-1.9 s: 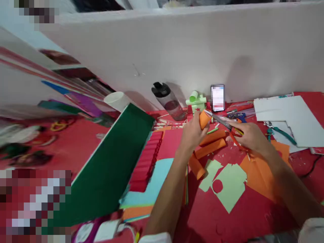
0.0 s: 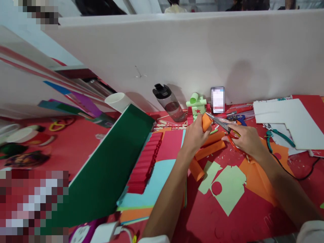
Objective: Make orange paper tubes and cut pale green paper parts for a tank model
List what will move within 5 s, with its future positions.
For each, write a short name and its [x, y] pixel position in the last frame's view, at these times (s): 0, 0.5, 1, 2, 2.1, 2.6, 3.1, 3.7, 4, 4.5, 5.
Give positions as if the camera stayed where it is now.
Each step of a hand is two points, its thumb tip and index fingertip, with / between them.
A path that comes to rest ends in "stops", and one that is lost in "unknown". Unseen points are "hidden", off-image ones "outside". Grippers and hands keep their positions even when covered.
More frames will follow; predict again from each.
orange paper tube: [206, 123] [206, 123] [207, 124] [218, 129] [217, 126] [208, 129] [212, 122] [213, 124] [215, 125] [215, 139] [209, 124]
scissors with red and yellow handles: [227, 128] [227, 129] [228, 129] [235, 122] [237, 121] [235, 128] [247, 123] [251, 120] [254, 120] [238, 129] [233, 124]
left hand: [208, 125]/[206, 119] [208, 126]/[207, 120] [210, 126]/[208, 122] [224, 133]/[222, 126] [225, 128]/[222, 124] [203, 112]/[213, 115] [205, 113]/[206, 107] [208, 129]/[208, 118] [199, 135]/[207, 118] [221, 153]/[224, 139] [211, 129]/[208, 123]
right hand: [221, 135]/[224, 126] [221, 139]/[222, 124] [223, 134]/[226, 128] [224, 132]/[224, 121] [225, 130]/[227, 120] [222, 142]/[224, 128] [225, 135]/[239, 120] [229, 129]/[241, 116] [232, 127]/[243, 114] [221, 145]/[224, 131] [224, 138]/[224, 126]

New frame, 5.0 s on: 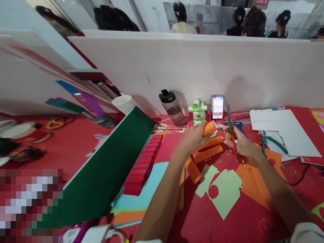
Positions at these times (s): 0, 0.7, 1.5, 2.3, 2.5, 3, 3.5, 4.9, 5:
orange paper tube: [209, 129] [208, 126] [207, 125] [207, 125] [207, 125] [208, 126] [209, 126] [204, 135] [204, 135]
scissors with red and yellow handles: [231, 129] [226, 135] [226, 134] [226, 134] [226, 134] [227, 135] [231, 132] [237, 157] [237, 157]
left hand: [211, 133]/[207, 128] [209, 131]/[206, 124] [208, 129]/[203, 122] [208, 128]/[203, 122] [207, 129]/[203, 122] [209, 130]/[205, 124] [209, 129]/[205, 123] [201, 136]/[202, 132] [201, 137]/[202, 134]
right hand: [222, 142]/[222, 131] [221, 145]/[220, 134] [222, 143]/[219, 129] [222, 140]/[221, 134] [220, 141]/[221, 132] [220, 139]/[223, 134] [222, 139]/[224, 129] [239, 145]/[237, 144] [242, 144]/[233, 142]

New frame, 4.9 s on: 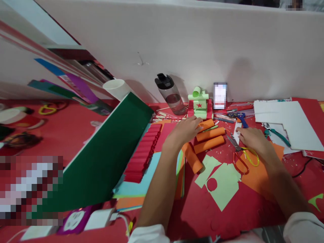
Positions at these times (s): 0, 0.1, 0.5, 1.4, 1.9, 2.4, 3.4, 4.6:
left hand: [202, 127]/[202, 122] [202, 127]/[203, 125] [202, 129]/[203, 126] [205, 131]/[206, 130] [206, 132]/[207, 129] [203, 145]/[205, 142] [197, 155]/[197, 149] [239, 133]/[231, 133]
right hand: [241, 137]/[239, 136] [244, 136]/[235, 134] [243, 137]/[234, 136] [239, 132]/[235, 128] [236, 123]/[234, 119] [233, 138]/[234, 137] [242, 136]/[239, 134] [236, 128]/[235, 126]

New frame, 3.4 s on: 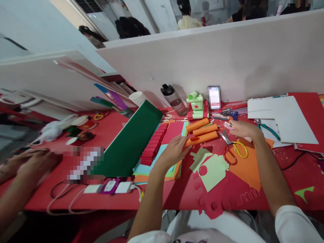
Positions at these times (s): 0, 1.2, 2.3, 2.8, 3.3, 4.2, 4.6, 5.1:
white paper strip with red circle marking: [229, 126] [218, 124] [218, 121] [218, 121] [214, 117] [208, 112] [205, 112] [207, 115]
blue hot glue gun: [232, 114] [232, 114] [232, 114] [232, 114] [232, 114] [232, 114] [235, 106] [234, 95]
left hand: [189, 146]/[191, 142] [221, 126]/[216, 127] [219, 124]/[215, 125] [219, 125]/[217, 125] [216, 119]/[211, 121] [209, 115]/[205, 116] [209, 118]/[205, 111] [208, 112]/[204, 116]
right hand: [231, 131]/[229, 129] [218, 122]/[219, 121] [222, 120]/[223, 122] [222, 121]/[222, 122] [224, 122]/[225, 124] [235, 119]/[237, 118] [239, 111]/[242, 111] [239, 105]/[246, 102]

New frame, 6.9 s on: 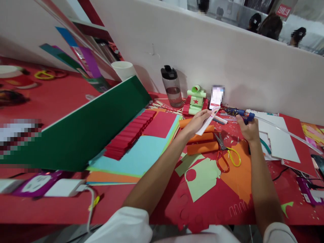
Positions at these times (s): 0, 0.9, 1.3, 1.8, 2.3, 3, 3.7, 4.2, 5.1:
blue hot glue gun: [241, 113] [240, 114] [238, 116] [238, 116] [241, 116] [238, 118] [237, 119] [235, 119] [234, 119]
right hand: [236, 115]/[237, 121] [235, 115]/[238, 123] [232, 118]/[235, 125] [232, 118]/[235, 125] [235, 118]/[236, 124] [233, 120]/[235, 123] [231, 121]/[234, 125] [229, 122]/[232, 125] [228, 122]/[231, 124]

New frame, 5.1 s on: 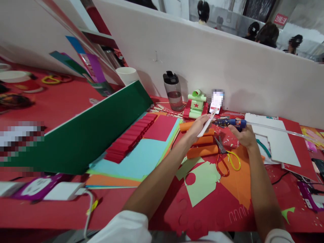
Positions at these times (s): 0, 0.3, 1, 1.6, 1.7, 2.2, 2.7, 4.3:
blue hot glue gun: [233, 123] [233, 123] [233, 123] [230, 126] [228, 129] [229, 129] [229, 127] [235, 122]
right hand: [228, 125]/[231, 127] [227, 126]/[230, 129] [226, 127]/[229, 130] [224, 130]/[227, 134] [222, 132]/[225, 135] [223, 133]/[229, 136] [223, 131]/[227, 134] [229, 124]/[233, 127]

